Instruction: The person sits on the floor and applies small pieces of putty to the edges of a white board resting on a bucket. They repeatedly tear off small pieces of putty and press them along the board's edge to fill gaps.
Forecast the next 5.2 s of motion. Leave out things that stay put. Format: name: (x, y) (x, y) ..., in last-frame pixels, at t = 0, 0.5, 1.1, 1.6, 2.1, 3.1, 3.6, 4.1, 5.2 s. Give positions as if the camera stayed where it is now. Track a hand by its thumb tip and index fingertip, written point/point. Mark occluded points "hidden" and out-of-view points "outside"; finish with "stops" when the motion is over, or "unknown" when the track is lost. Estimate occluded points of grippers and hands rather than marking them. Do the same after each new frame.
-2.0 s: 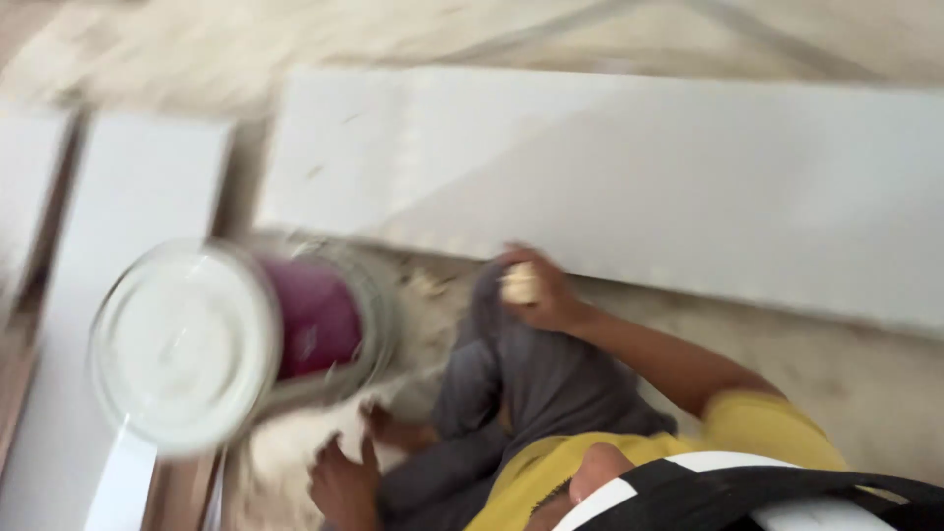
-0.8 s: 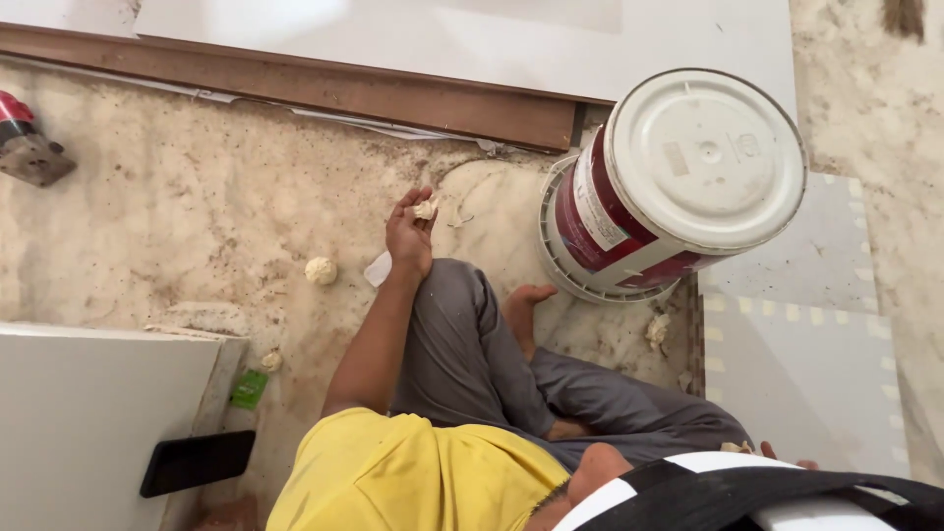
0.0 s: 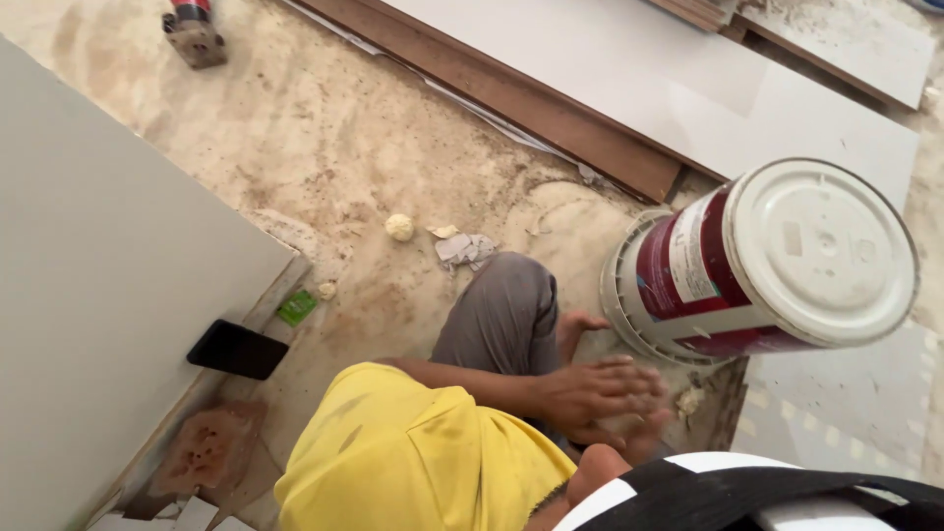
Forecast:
long white board with taped edges: (833, 435) (833, 435) (833, 435) (833, 435) (833, 435) outside outside outside outside
left hand: (619, 416)/(643, 386) (509, 254)/(493, 239) (657, 481)/(661, 430) (606, 389)/(632, 360) (620, 400)/(621, 373) (591, 392)/(586, 361) (786, 442)/(769, 414) (855, 469)/(818, 434) (825, 445)/(788, 420)
right hand: (668, 482)/(637, 385) (587, 434)/(577, 419) (650, 450)/(618, 451) outside/(765, 529) outside outside outside outside outside

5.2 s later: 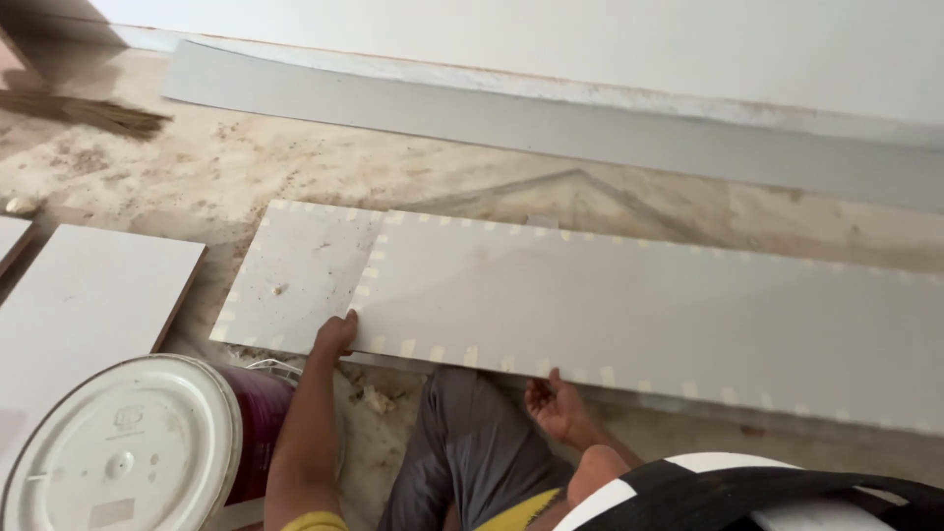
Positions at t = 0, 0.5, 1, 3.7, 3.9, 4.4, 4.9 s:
long white board with taped edges: (664, 317) (651, 311) (634, 301) outside outside outside outside
left hand: (354, 312)/(346, 332) (322, 355)/(317, 380) (299, 389)/(308, 384) outside outside (208, 415)/(157, 408) (198, 389)/(156, 404)
right hand: (556, 371)/(540, 381) (553, 384)/(544, 394) (672, 356)/(659, 377) (312, 277)/(308, 276) (310, 269)/(306, 293) (339, 445)/(340, 429) (345, 461)/(346, 441)

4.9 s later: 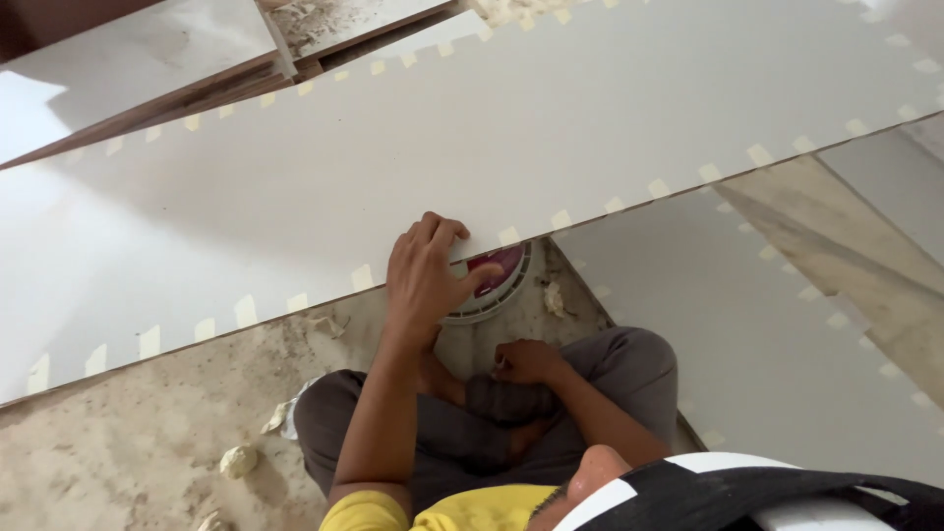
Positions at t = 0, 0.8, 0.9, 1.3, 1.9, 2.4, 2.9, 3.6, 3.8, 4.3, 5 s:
small wad of cream tape strips: hidden hidden (484, 307) (508, 356) (489, 358) (497, 359) (498, 361) (495, 351) (495, 344) (492, 322) (512, 338)
left hand: (486, 256)/(457, 244) (487, 295)/(472, 284) (492, 317)/(474, 313) (509, 370)/(502, 367) (451, 264)/(420, 243) (438, 257)/(407, 259) (408, 229)/(398, 245) (440, 290)/(436, 280) (469, 317)/(462, 318) (483, 318)/(478, 313) (413, 265)/(383, 258)
right hand: (493, 376)/(501, 360) (494, 351)/(492, 348) (504, 330)/(495, 337) (495, 333)/(503, 346) (485, 375)/(507, 367) (492, 373)/(494, 363) (490, 372)/(491, 362) (489, 357)/(487, 356) (489, 344)/(491, 347) (494, 321)/(489, 325) (497, 344)/(505, 341)

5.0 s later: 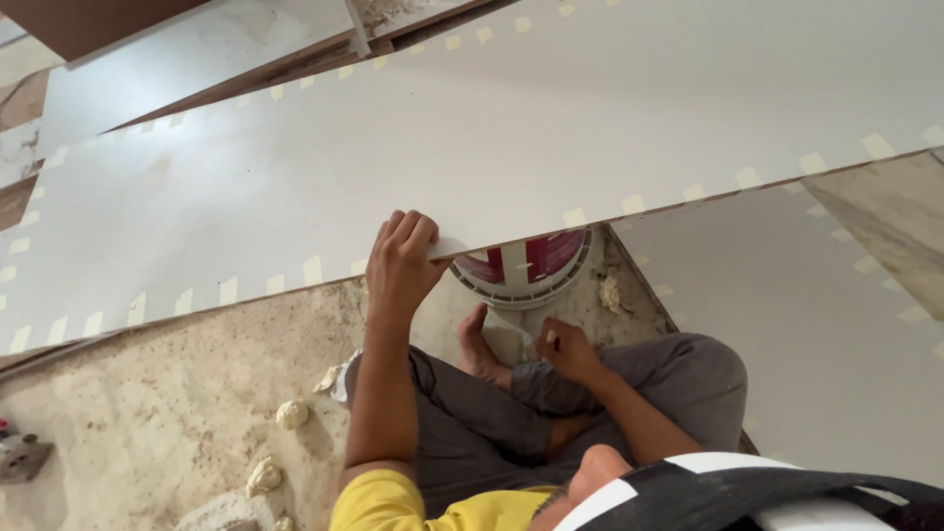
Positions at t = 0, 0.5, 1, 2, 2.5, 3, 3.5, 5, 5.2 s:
small wad of cream tape strips: (552, 339) (539, 336) (542, 342) (548, 331) (541, 324) (557, 330) (524, 334) (540, 354) (541, 351)
left hand: (460, 252)/(433, 240) (462, 256)/(431, 235) (433, 223)/(422, 233) (517, 328)/(504, 322) (527, 315)/(529, 307) (437, 294)/(431, 282) (513, 336)/(511, 319) (315, 253)/(283, 243) (317, 251)/(291, 244)
right hand: (535, 343)/(544, 342) (541, 342)/(525, 311) (527, 350)/(531, 336) (537, 337)/(532, 324) (543, 324)/(537, 305) (548, 325)/(548, 331) (529, 313)/(508, 314) (522, 363)/(537, 355) (524, 362)/(537, 353)

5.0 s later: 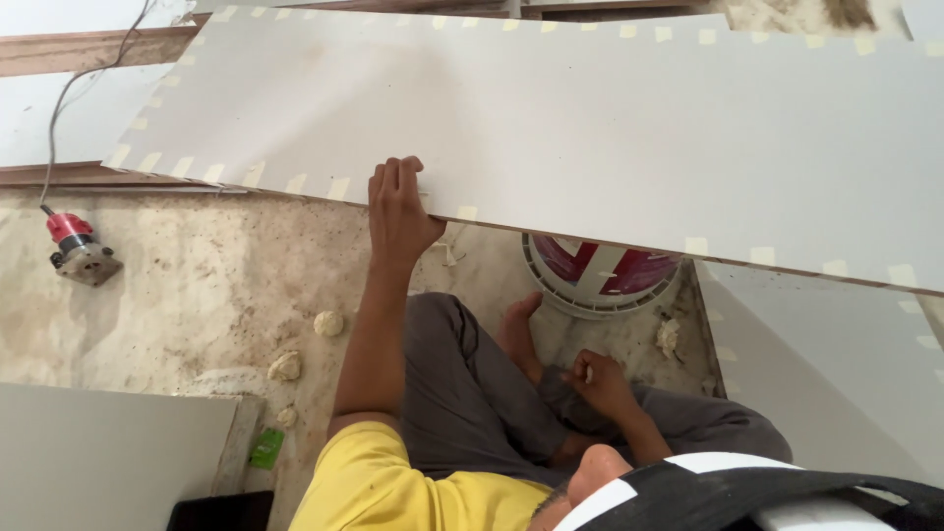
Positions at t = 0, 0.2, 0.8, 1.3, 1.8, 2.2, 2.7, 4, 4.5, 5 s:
small wad of cream tape strips: (587, 375) (588, 373) (593, 372) (596, 370) (609, 369) (594, 367) (607, 377) (602, 363) (603, 366) (610, 375)
left hand: (442, 192)/(424, 171) (440, 191)/(424, 175) (436, 173)/(423, 180) (454, 189)/(453, 188) (575, 328)/(564, 323) (602, 351)/(595, 349) (605, 355)/(601, 339) (618, 364)/(614, 347) (621, 364)/(622, 358) (628, 371)/(628, 367)
right hand: (565, 376)/(583, 374) (568, 375)/(584, 373) (574, 369)/(579, 367) (584, 364)/(580, 361) (611, 348)/(602, 359) (602, 366)/(597, 348) (624, 366)/(619, 331) (718, 527)/(662, 511) (665, 526)/(629, 525) (684, 268)/(727, 251)

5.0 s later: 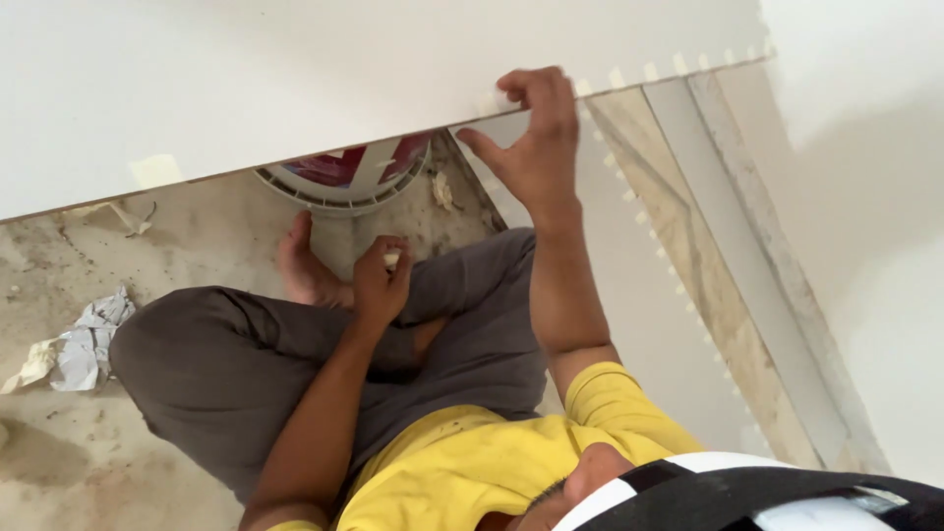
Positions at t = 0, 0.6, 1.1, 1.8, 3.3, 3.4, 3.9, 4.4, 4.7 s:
small wad of cream tape strips: (391, 260) (403, 262) (411, 265) (418, 272) (438, 283) (436, 280) (434, 293) stops
left hand: (407, 247)/(404, 242) (420, 256)/(416, 252) (427, 259)/(421, 258) (435, 274)/(429, 271) (449, 284)/(440, 277) (448, 289)/(439, 281) (443, 298)/(436, 291) stops
right hand: (458, 128)/(503, 99) (458, 117)/(500, 115) (482, 82)/(498, 93) (453, 189)/(441, 186) (381, 329)/(372, 312) (418, 262)/(419, 259) (578, 96)/(585, 95) (552, 97)/(553, 75) (560, 93)/(564, 73)

